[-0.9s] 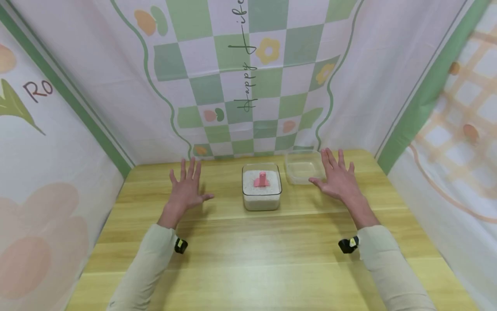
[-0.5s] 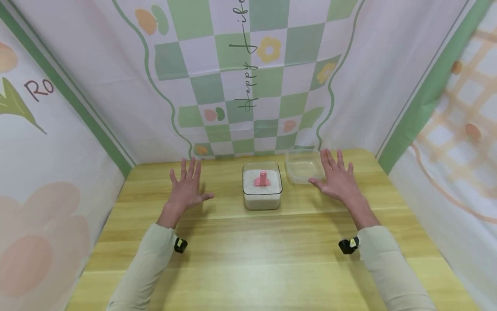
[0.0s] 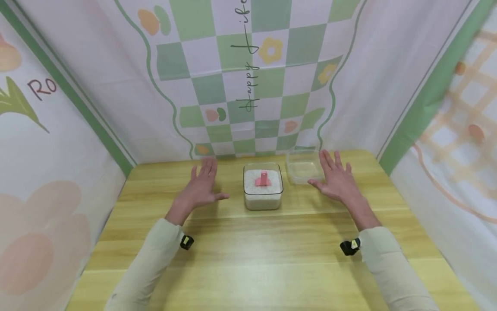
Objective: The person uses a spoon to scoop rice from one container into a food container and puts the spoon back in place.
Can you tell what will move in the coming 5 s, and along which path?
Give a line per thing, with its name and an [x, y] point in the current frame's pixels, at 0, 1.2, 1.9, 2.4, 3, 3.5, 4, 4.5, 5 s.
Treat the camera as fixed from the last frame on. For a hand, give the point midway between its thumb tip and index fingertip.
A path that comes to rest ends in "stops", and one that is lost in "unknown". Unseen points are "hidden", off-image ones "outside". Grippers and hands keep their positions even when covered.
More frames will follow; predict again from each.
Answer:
pink plastic scoop: [263, 180] [263, 180] [260, 180] [267, 166] [269, 167] [268, 175] [271, 176] [273, 176] [277, 174]
left hand: [233, 177] [268, 179] stops
right hand: [326, 165] [279, 172] [266, 178] [281, 165] [290, 164] [288, 173] [292, 177] [297, 180] [300, 178]

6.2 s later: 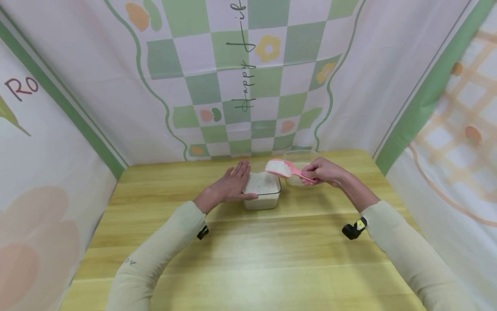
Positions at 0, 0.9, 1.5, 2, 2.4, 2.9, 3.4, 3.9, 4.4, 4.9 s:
pink plastic scoop: [288, 169] [303, 170] [311, 170] stops
right hand: [312, 176] [326, 178] [333, 177] stops

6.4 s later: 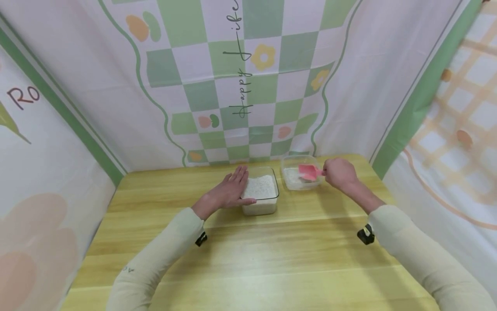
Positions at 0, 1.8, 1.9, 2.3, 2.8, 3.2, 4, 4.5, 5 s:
pink plastic scoop: [313, 173] [306, 170] [305, 170] [300, 171] [294, 174] [288, 175] [269, 172] [262, 182] [265, 185]
right hand: [335, 174] [329, 175] [328, 175] [323, 177] [318, 177] [312, 176] [291, 173] [277, 180] [287, 186]

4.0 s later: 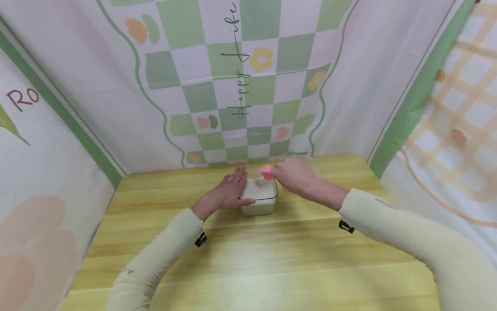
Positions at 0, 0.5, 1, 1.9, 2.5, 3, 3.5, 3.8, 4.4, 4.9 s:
pink plastic scoop: [267, 172] [261, 182] [264, 185] [271, 183] [275, 180] [282, 177] [295, 174] [304, 174] [309, 174] [309, 172]
right hand: [289, 173] [275, 180] [286, 186] [295, 187] [298, 186] [305, 185] [318, 181] [326, 182] [331, 182] [332, 178]

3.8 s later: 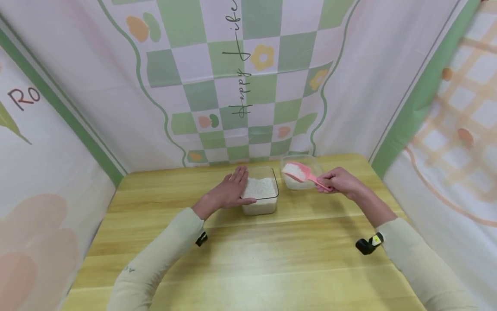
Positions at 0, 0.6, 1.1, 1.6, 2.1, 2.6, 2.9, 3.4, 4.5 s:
pink plastic scoop: [305, 174] [310, 174] [311, 172] [312, 169] [314, 168] stops
right hand: [327, 182] [332, 181] [333, 177] [332, 175] [335, 174] [336, 173] stops

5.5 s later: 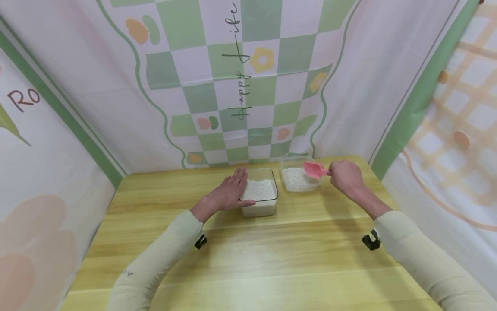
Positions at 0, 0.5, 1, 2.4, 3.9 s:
pink plastic scoop: [318, 171] [318, 168] [314, 171] [291, 177] [263, 182]
right hand: [341, 175] [344, 173] [336, 176] [314, 181] [289, 181]

